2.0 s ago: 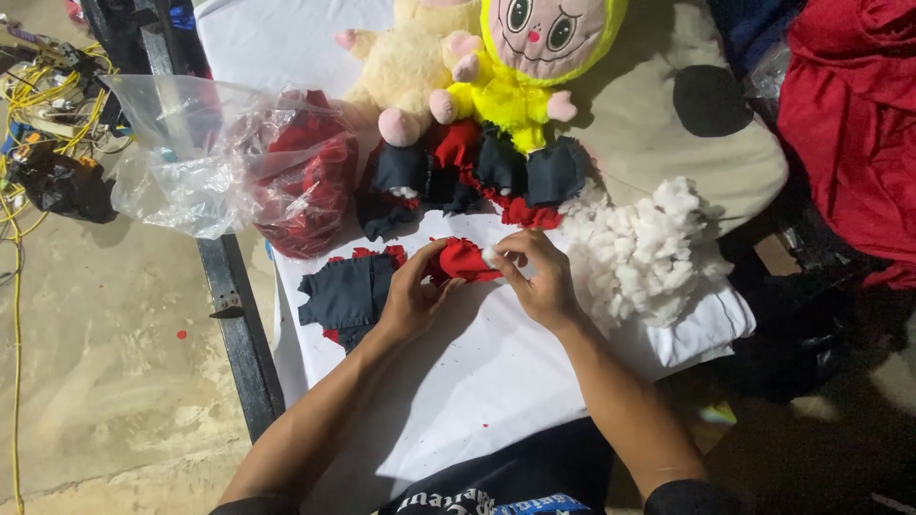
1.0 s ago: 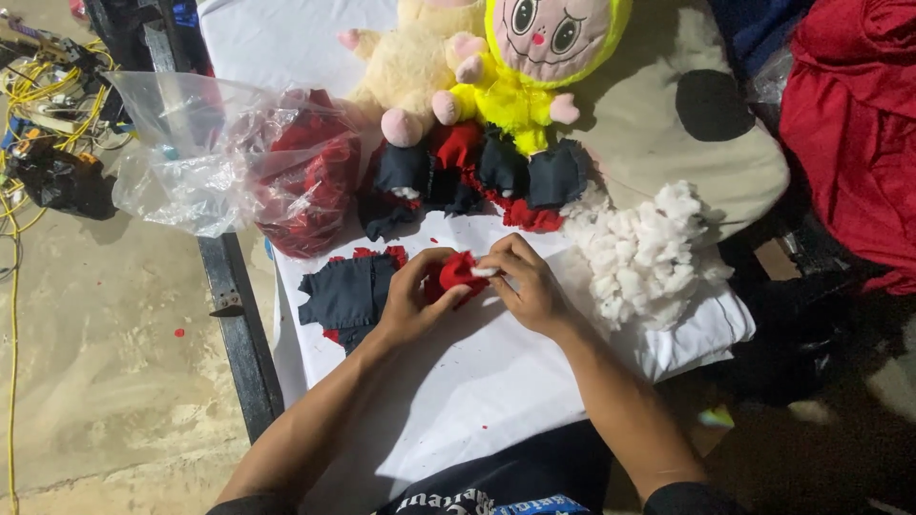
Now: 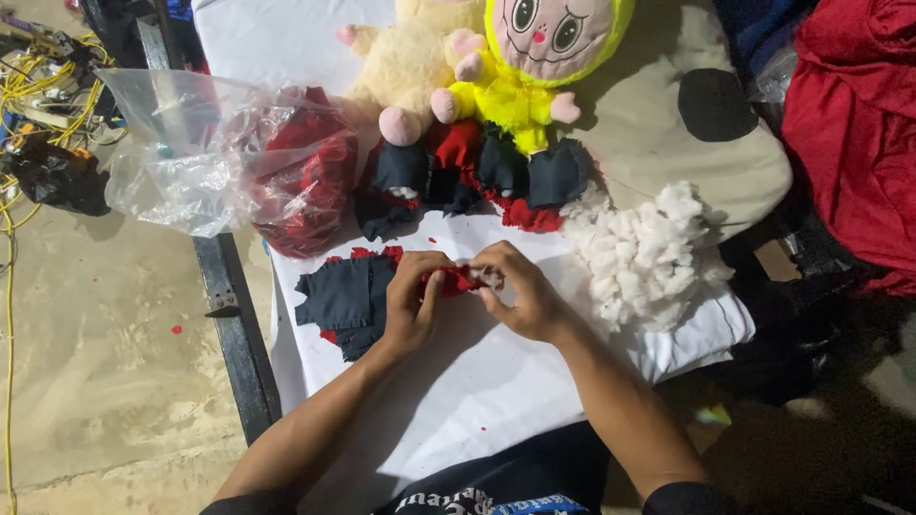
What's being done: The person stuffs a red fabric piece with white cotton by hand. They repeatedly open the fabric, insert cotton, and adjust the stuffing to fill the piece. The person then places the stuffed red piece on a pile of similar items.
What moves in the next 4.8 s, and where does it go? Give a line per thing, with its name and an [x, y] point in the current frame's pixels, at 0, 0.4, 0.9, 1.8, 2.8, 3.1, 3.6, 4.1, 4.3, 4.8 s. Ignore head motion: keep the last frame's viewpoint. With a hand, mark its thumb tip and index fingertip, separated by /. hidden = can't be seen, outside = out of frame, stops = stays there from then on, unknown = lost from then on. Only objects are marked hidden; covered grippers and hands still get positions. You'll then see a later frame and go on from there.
left hand: [441, 269]/[456, 266] [441, 268]/[455, 264] [440, 268]/[451, 268] [449, 277]/[455, 282] [476, 297]/[462, 244] [481, 295]/[465, 245] [472, 296]/[467, 262] [474, 293]/[468, 265] [474, 293]/[469, 262] [474, 291]/[466, 258]
right hand: [479, 287]/[469, 265] [479, 273]/[493, 267] [456, 315]/[475, 300] [467, 302]/[478, 311] [485, 278]/[477, 280] [518, 284]/[509, 265] [573, 345]/[582, 324] [566, 341]/[560, 338] [534, 319]/[552, 306] [481, 286]/[469, 286]

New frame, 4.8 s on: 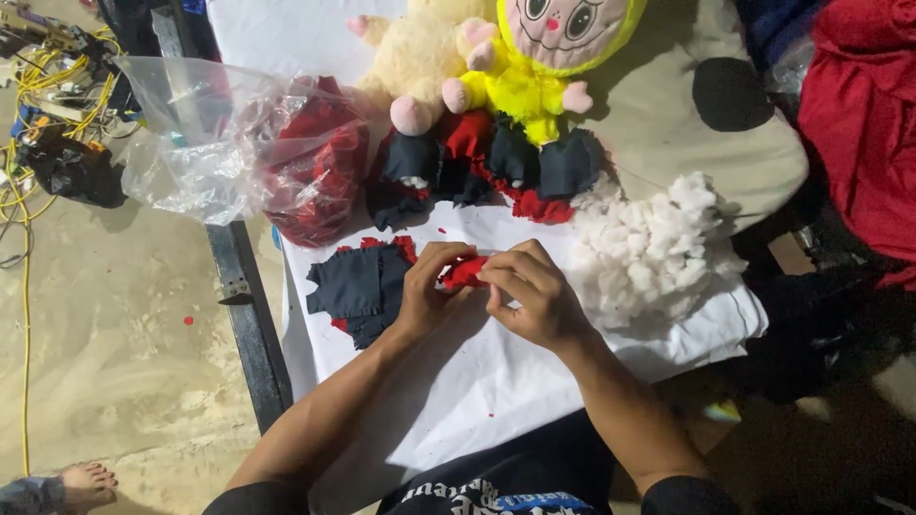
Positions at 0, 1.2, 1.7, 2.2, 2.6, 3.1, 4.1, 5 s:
left hand: [482, 282]/[474, 249] [476, 281]/[467, 245] [475, 281]/[466, 244] [476, 283]/[467, 247] [475, 281]/[467, 249] [474, 279]/[466, 246] [479, 278]/[472, 245] [475, 276]/[459, 233]
right hand: [489, 277]/[477, 277] [480, 296]/[488, 254] [482, 294]/[471, 265] [469, 294]/[476, 276] [469, 290]/[476, 280] [542, 249]/[614, 213] [559, 243]/[606, 220] [555, 232]/[575, 253]

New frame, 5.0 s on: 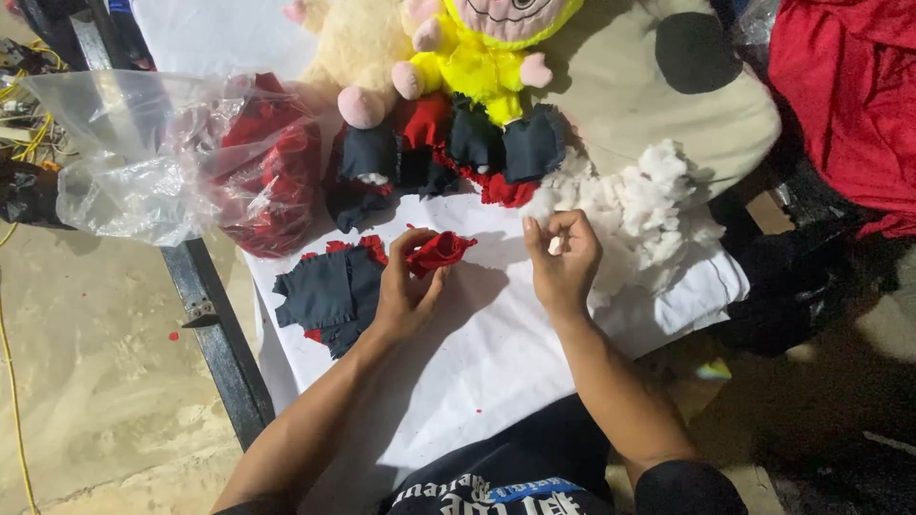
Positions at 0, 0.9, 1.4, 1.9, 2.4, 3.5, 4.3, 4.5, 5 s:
red fabric piece: [438, 252] [450, 254] [447, 255] [448, 255] [452, 254] [463, 252] [461, 253] [460, 252] [467, 259]
left hand: [449, 270]/[427, 228] [452, 271]/[438, 239] [453, 270]/[438, 241] [453, 271]/[440, 240] [455, 270]/[442, 239] [457, 271]/[453, 232] [457, 271]/[455, 235] [456, 270]/[453, 234] [461, 273]/[462, 240]
right hand: [526, 217]/[549, 237] [520, 247]/[528, 245] [529, 248]/[525, 246] [530, 234]/[534, 249] [530, 234]/[522, 235] [525, 239]/[516, 237] [481, 260]/[479, 243] [478, 270]/[481, 250] [474, 287]/[491, 275]

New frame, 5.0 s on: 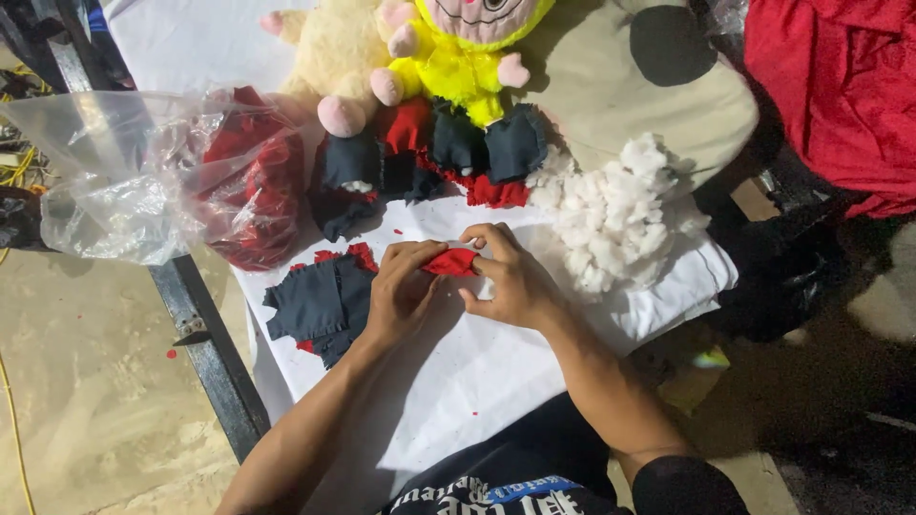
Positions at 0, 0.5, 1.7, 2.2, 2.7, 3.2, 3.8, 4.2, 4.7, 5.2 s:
red fabric piece: [451, 262] [436, 250] [434, 251] [433, 252] [435, 253] [435, 253] [438, 255] [434, 252] stops
left hand: [446, 276]/[444, 244] [431, 264]/[423, 232] [432, 265]/[423, 233] [429, 266]/[422, 233] [432, 266]/[424, 234] [434, 266]/[428, 235] [437, 269]/[430, 239] [430, 264]/[425, 235] [424, 262]/[413, 233] [430, 265]/[423, 237]
right hand: [459, 289]/[476, 277] [488, 293]/[491, 277] [498, 254]/[499, 255] [500, 249]/[479, 248] [475, 250]/[487, 232] [481, 242]/[485, 235] [459, 271]/[463, 266] [463, 272]/[452, 249] [484, 257]/[479, 258] [476, 248]/[464, 252]

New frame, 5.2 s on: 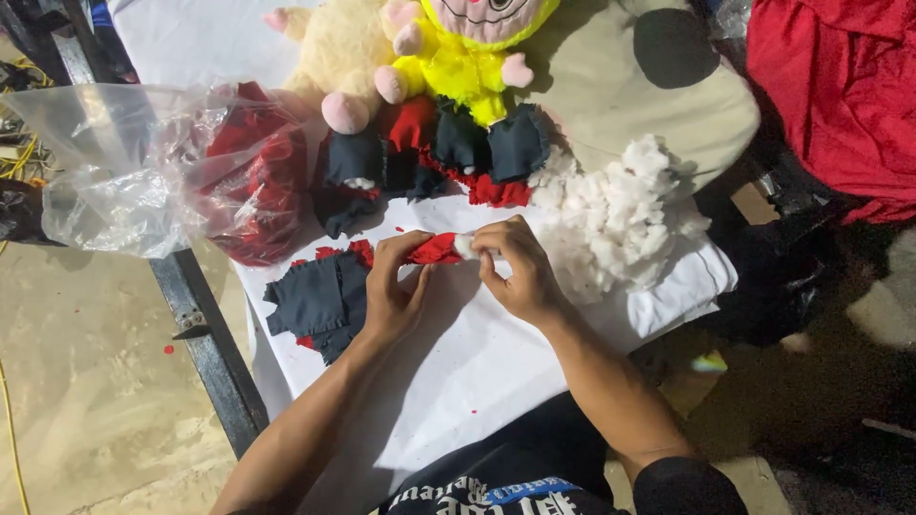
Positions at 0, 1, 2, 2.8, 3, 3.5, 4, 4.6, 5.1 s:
red fabric piece: [434, 249] [435, 257] [441, 269] [440, 277] [435, 275] [437, 270] [438, 268] [446, 281] [441, 278]
white cotton tuft: [465, 246] [460, 245] hidden hidden [444, 278] [469, 271] [457, 265] [448, 265] [437, 265]
left hand: [434, 262]/[428, 234] [440, 268]/[441, 238] [423, 258]/[437, 253] [433, 262]/[445, 259] [427, 256]/[437, 254] [422, 253]/[433, 251] [426, 253]/[431, 248] [425, 259]/[432, 252] [418, 253]/[424, 251]
right hand: [481, 246]/[470, 249] [457, 273]/[451, 250] [461, 293]/[454, 256] [456, 271]/[455, 273] [465, 285]/[437, 273] [480, 275]/[446, 250] [462, 266]/[452, 261] [442, 294]/[446, 271] [446, 280]/[438, 271]

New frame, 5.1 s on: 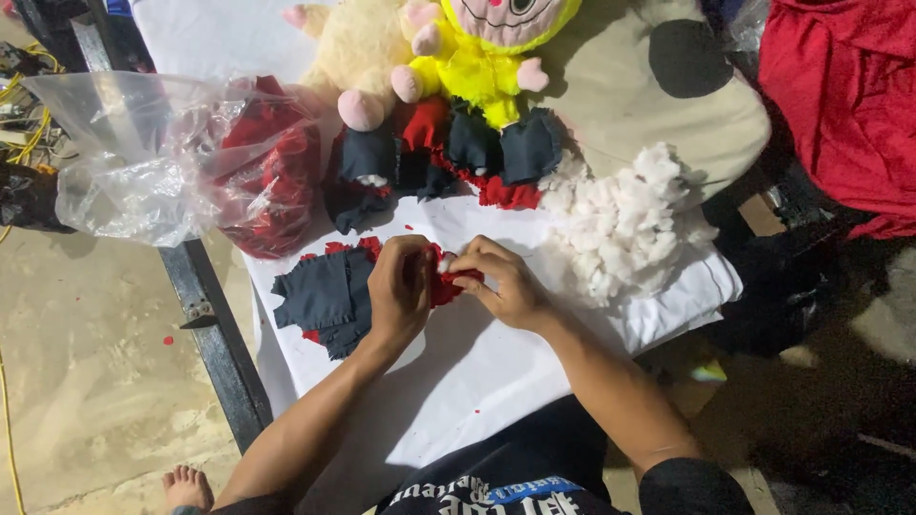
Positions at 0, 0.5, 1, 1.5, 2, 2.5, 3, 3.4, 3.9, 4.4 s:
red fabric piece: [448, 278] [448, 277] [445, 271] [452, 247] [459, 242] [435, 235] [431, 235] [421, 235] [424, 239] [429, 241]
left hand: [426, 252]/[432, 250] [431, 255]/[441, 255] [430, 258]/[438, 259] [451, 265]/[408, 212] [457, 270]/[452, 232] [433, 253]/[419, 220] [422, 243]/[414, 215] [410, 239]/[411, 218] [412, 242]/[411, 219] [430, 253]/[420, 222]
right hand: [453, 280]/[446, 270] [454, 289]/[455, 286] [457, 282]/[458, 279] [468, 258]/[481, 275] [474, 257]/[492, 283] [466, 276]/[459, 252] [501, 237]/[521, 214] [503, 262]/[516, 231] [525, 251]/[520, 234] [527, 245]/[507, 230]

